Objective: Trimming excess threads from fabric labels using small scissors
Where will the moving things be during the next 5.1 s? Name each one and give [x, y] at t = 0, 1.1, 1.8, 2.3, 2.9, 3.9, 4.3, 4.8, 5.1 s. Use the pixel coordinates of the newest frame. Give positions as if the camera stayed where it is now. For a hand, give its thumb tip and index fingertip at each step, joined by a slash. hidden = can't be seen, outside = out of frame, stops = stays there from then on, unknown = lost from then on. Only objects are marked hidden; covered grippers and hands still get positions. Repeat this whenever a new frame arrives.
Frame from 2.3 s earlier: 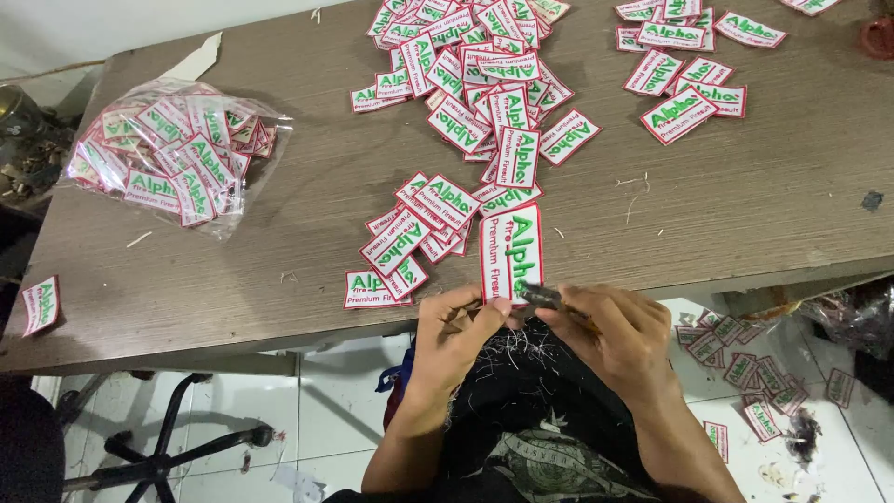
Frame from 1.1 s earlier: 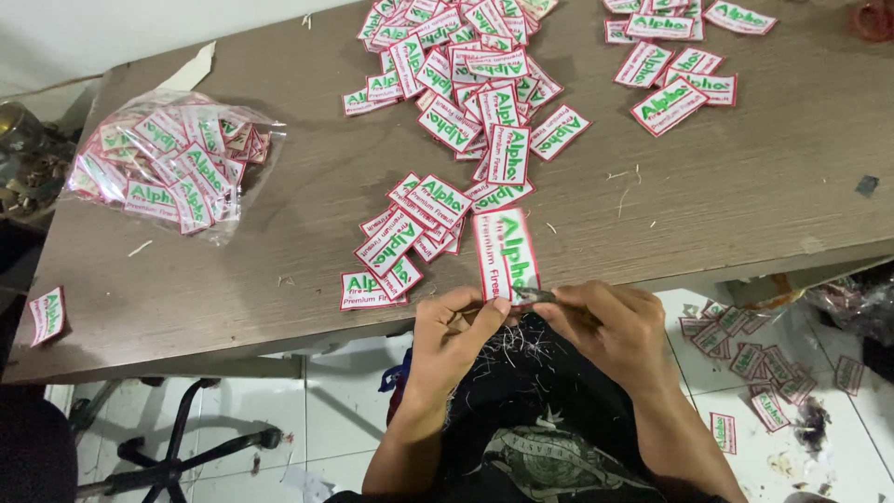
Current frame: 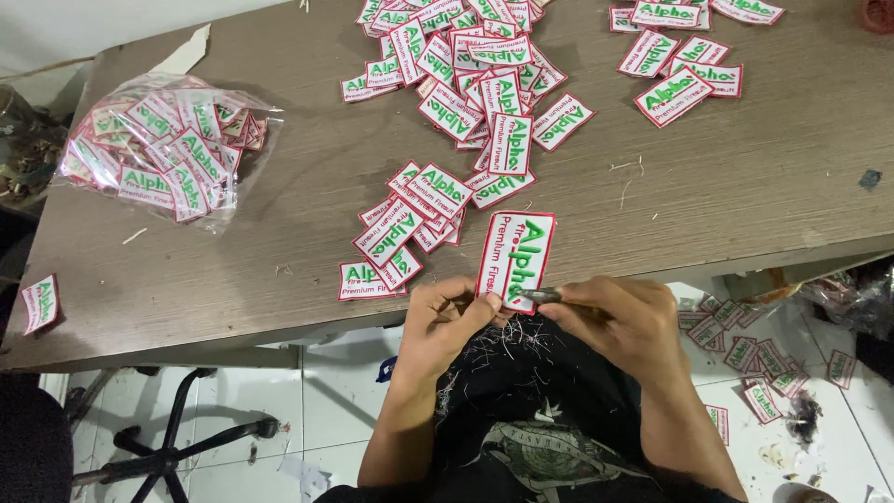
red-bordered Alpha fabric label: [515, 261] [514, 256] [539, 290] [511, 284] [510, 288] [513, 274] [549, 256] [537, 258] [527, 270]
yellow-handled thread snips: [562, 298] [561, 296] [582, 297] [568, 280] [556, 283] [572, 285] [607, 267] [595, 281] [583, 285]
left hand: [501, 297]/[505, 304] [513, 296]/[513, 302] [534, 326]/[524, 326] [510, 293]/[507, 308] [508, 294]/[499, 322] [498, 290]/[515, 299] [538, 338]/[540, 350] [493, 288]/[507, 259] [513, 296]/[513, 291]
right hand: [552, 302]/[565, 293] [544, 301]/[560, 289] [553, 291]/[560, 297] [548, 287]/[569, 264] [533, 286]/[552, 274] [545, 295]/[552, 277] [576, 263]/[578, 276] [554, 271]/[558, 272] [553, 277]/[552, 287]

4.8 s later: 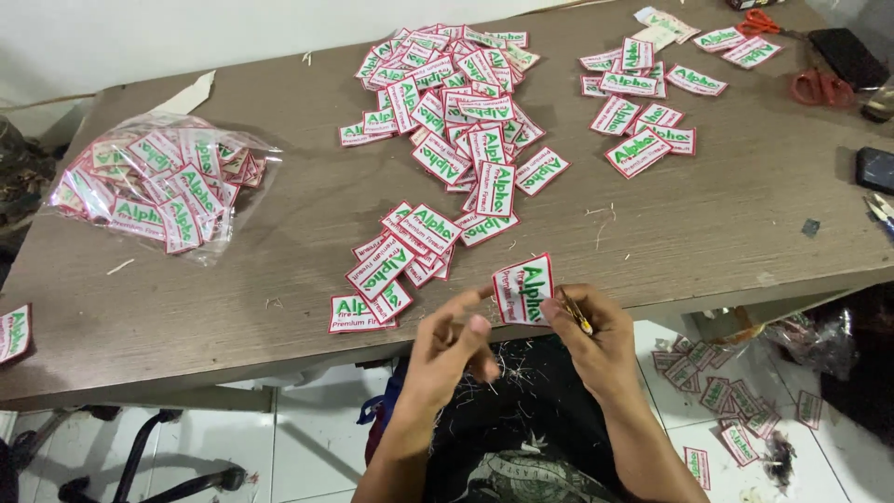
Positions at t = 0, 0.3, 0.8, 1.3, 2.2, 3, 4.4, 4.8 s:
red-bordered Alpha fabric label: [525, 292] [515, 304] [476, 278] [471, 280] [477, 287] [493, 314] [511, 359] [514, 361]
yellow-handled thread snips: [578, 314] [567, 318] [546, 320] [540, 320] [558, 321] [553, 326] [554, 334] [560, 326]
left hand: [486, 319]/[498, 293] [504, 327]/[504, 323] [489, 307]/[491, 328] [489, 312]/[490, 302] [494, 321]/[473, 284] [454, 287]/[460, 292] [511, 326]/[506, 347] [516, 321]/[516, 346]
right hand: [540, 305]/[545, 306] [540, 311]/[539, 320] [523, 325]/[551, 315] [513, 323]/[538, 315] [534, 322]/[545, 328] [525, 328]/[528, 334] [536, 321]/[541, 340] [544, 316]/[544, 339]

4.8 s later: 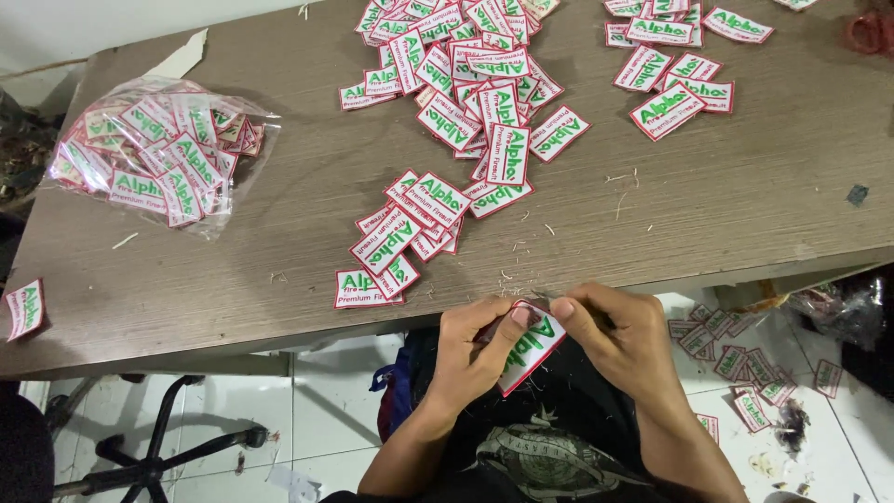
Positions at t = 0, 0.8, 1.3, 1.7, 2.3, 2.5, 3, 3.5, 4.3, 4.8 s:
red-bordered Alpha fabric label: [525, 345] [550, 286] [541, 270] [514, 267] [466, 301] [470, 304] [479, 307] [495, 309] [533, 252] [535, 254]
yellow-handled thread snips: [576, 307] [637, 281] [624, 277] [594, 279] [562, 289] [562, 294] [587, 296] [600, 296] [622, 284] [630, 297]
left hand: [528, 303]/[528, 329] [497, 311]/[488, 327] [507, 296]/[509, 296] [471, 295]/[489, 281] [508, 296]/[488, 310] [513, 289]/[491, 322] [519, 302]/[509, 320] [525, 305]/[530, 317] [430, 287]/[482, 249] [435, 271]/[496, 246]
right hand: [559, 297]/[558, 320] [599, 260]/[591, 275] [595, 258]/[581, 274] [564, 268]/[554, 278] [545, 287]/[544, 293] [543, 287]/[544, 302] [545, 301]/[561, 290] [568, 272]/[538, 282] [596, 271]/[585, 268] [569, 284]/[579, 276]

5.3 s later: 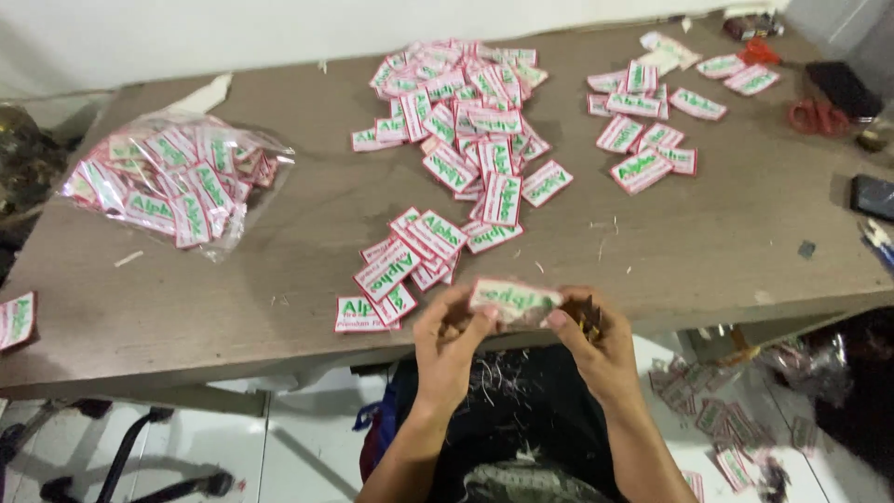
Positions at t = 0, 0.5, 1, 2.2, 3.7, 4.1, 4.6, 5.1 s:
red-bordered Alpha fabric label: [514, 303] [511, 321] [490, 315] [482, 314] [482, 317] [478, 316] [498, 308] [517, 292]
yellow-handled thread snips: [591, 320] [597, 320] [578, 321] [558, 311] [559, 317] [548, 319] [562, 323] [582, 310]
left hand: [494, 311]/[481, 288] [506, 317]/[498, 293] [508, 316]/[506, 303] [512, 319]/[495, 289] [514, 321]/[502, 312] [508, 321]/[496, 304] [509, 314]/[508, 303] [493, 319]/[495, 304]
right hand: [553, 313]/[555, 305] [551, 299]/[546, 299] [560, 325]/[570, 314] [538, 313]/[549, 293] [542, 323]/[551, 312] [540, 323]/[547, 315] [537, 319]/[539, 321] [553, 304]/[554, 321]

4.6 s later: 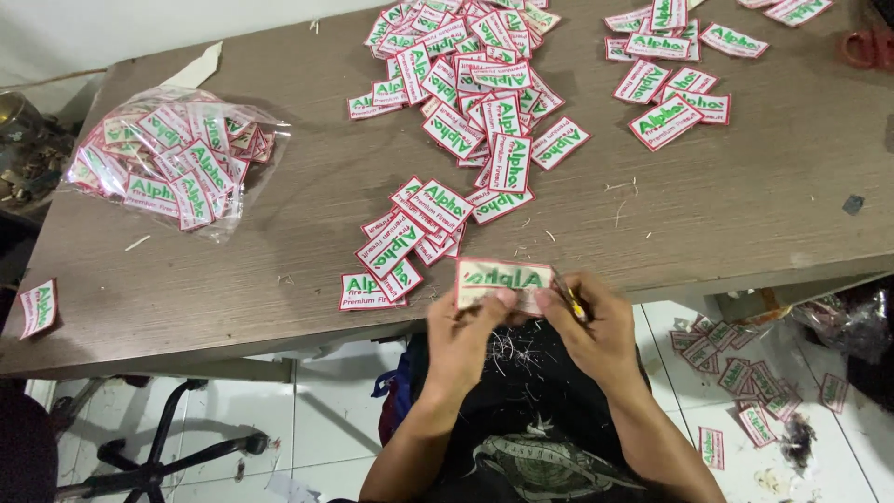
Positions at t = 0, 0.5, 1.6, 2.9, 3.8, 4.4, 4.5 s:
red-bordered Alpha fabric label: [503, 286] [522, 270] [503, 269] [508, 292] [516, 290] [493, 273] [486, 264]
yellow-handled thread snips: [571, 300] [593, 287] [547, 303] [580, 290] [578, 293] [599, 282] [578, 282]
left hand: [514, 294]/[513, 282] [498, 299]/[500, 282] [495, 291]/[501, 293] [525, 295]/[518, 282] [471, 257]/[476, 250] [503, 272]/[502, 275] [497, 261]/[498, 258]
right hand: [545, 296]/[547, 298] [562, 281]/[563, 298] [531, 310]/[546, 302] [532, 286]/[532, 292] [544, 286]/[542, 294] [575, 266]/[554, 287] [545, 275]/[533, 286]

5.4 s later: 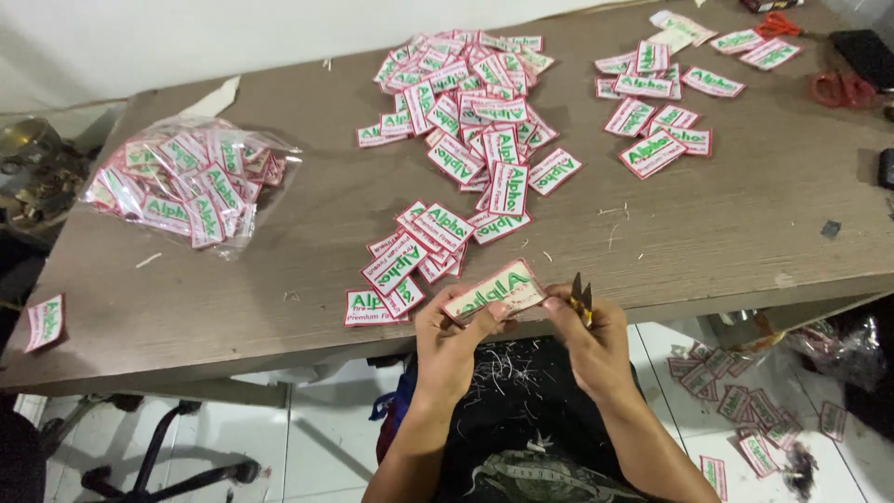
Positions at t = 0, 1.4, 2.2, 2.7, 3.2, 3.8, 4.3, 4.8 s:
red-bordered Alpha fabric label: [494, 295] [509, 297] [505, 294] [508, 297] [519, 317] [523, 256] [513, 190] [513, 190]
yellow-handled thread snips: [583, 307] [577, 307] [544, 319] [540, 320] [578, 307] [577, 268] [559, 288] [557, 295]
red-bordered Alpha fabric label: [443, 226] [443, 226] [443, 226] [443, 226] [443, 226] [443, 226] [446, 251] [447, 259]
left hand: [511, 307]/[493, 297] [507, 310]/[509, 300] [496, 312]/[496, 309] [493, 314]/[499, 325] [506, 334]/[506, 336] [404, 287]/[391, 265] [472, 289]/[449, 274] [438, 274]/[425, 261]
right hand: [548, 301]/[543, 297] [530, 307]/[537, 304] [521, 326]/[537, 307] [520, 320]/[537, 306] [547, 313]/[550, 307] [537, 270]/[546, 271] [539, 290]/[530, 286] [532, 292]/[526, 292]

